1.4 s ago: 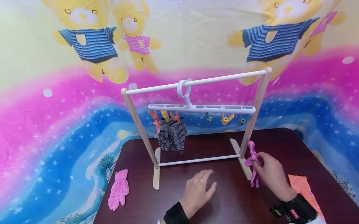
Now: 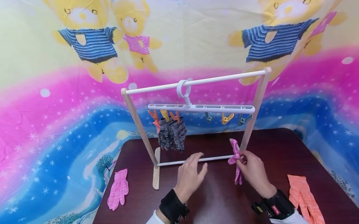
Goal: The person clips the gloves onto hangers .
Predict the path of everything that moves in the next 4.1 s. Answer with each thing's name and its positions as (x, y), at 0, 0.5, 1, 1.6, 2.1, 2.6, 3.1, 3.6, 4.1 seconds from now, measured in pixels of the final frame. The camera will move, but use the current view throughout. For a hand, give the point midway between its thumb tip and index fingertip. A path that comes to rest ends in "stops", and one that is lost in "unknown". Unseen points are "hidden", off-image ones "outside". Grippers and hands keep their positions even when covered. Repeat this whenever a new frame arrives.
pink glove: (236, 159) (230, 158) (225, 155) (221, 152) (219, 151) (217, 149) (215, 148) stops
left hand: (207, 159) (206, 152) (203, 145) (205, 135) (203, 126) (209, 120) (212, 117) stops
right hand: (239, 158) (233, 156) (228, 154) (225, 151) (222, 149) (220, 147) (217, 145) stops

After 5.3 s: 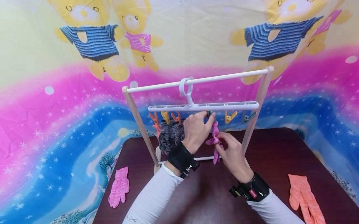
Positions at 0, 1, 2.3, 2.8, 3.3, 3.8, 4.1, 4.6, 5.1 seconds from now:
pink glove: (215, 142) (214, 140) (214, 135) (214, 135) (214, 134) (214, 134) (212, 132) (210, 132) (206, 130)
white hanger with colored clips: (203, 108) (201, 107) (200, 107) (200, 106) (199, 107) (198, 108) (197, 108) (195, 106) (195, 106)
left hand: (214, 119) (212, 119) (211, 119) (213, 120) (212, 121) (211, 121) (211, 119) (208, 120) (206, 126)

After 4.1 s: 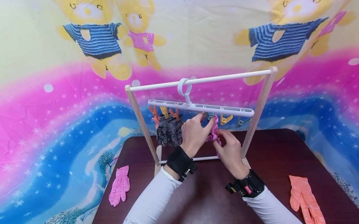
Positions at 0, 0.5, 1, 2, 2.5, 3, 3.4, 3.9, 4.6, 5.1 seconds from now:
left hand: (214, 119) (211, 120) (209, 126) (200, 147) (198, 156) (194, 162) (189, 166) (184, 168) (172, 170) (161, 171)
right hand: (216, 136) (215, 137) (216, 139) (216, 154) (213, 162) (209, 167) (205, 172) (200, 175) (192, 177) (187, 180)

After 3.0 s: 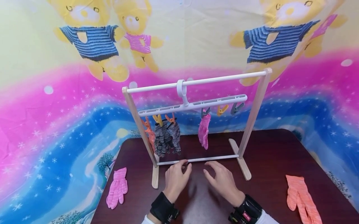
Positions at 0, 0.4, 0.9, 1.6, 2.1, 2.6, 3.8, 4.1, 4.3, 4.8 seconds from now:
pink glove: (117, 188) (117, 188) (117, 188) (117, 188) (117, 188) (117, 188) (117, 188) (117, 188) (119, 184) (125, 188)
left hand: (191, 163) (187, 166) (181, 168) (170, 171) (159, 172) (145, 174) (127, 182) (127, 184) (127, 185) (127, 189)
right hand: (207, 168) (202, 173) (197, 175) (190, 178) (184, 181) (178, 184) (167, 191) stops

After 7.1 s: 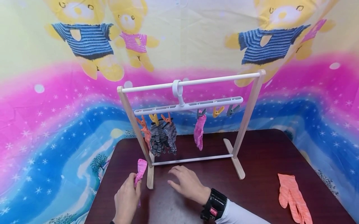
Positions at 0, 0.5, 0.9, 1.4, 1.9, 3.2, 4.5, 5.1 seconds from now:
pink glove: (139, 177) (147, 177) (154, 177) (162, 176) (169, 175) (189, 170) (206, 160) (210, 152)
left hand: (140, 180) (148, 181) (154, 182) (162, 183) (169, 183) (189, 178) (206, 168) (210, 161)
right hand: (169, 178) (174, 174) (178, 171) (183, 168) (188, 167) (203, 158) (214, 140) (217, 132)

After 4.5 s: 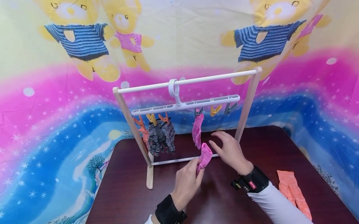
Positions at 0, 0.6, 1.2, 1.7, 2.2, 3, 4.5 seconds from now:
pink glove: (204, 159) (208, 151) (207, 144) (207, 140) (208, 136) (209, 133) (207, 133)
left hand: (205, 167) (208, 160) (208, 152) (208, 148) (210, 145) (210, 142) (209, 141)
right hand: (213, 139) (215, 131) (216, 125) (217, 121) (216, 118) (216, 110) (215, 109)

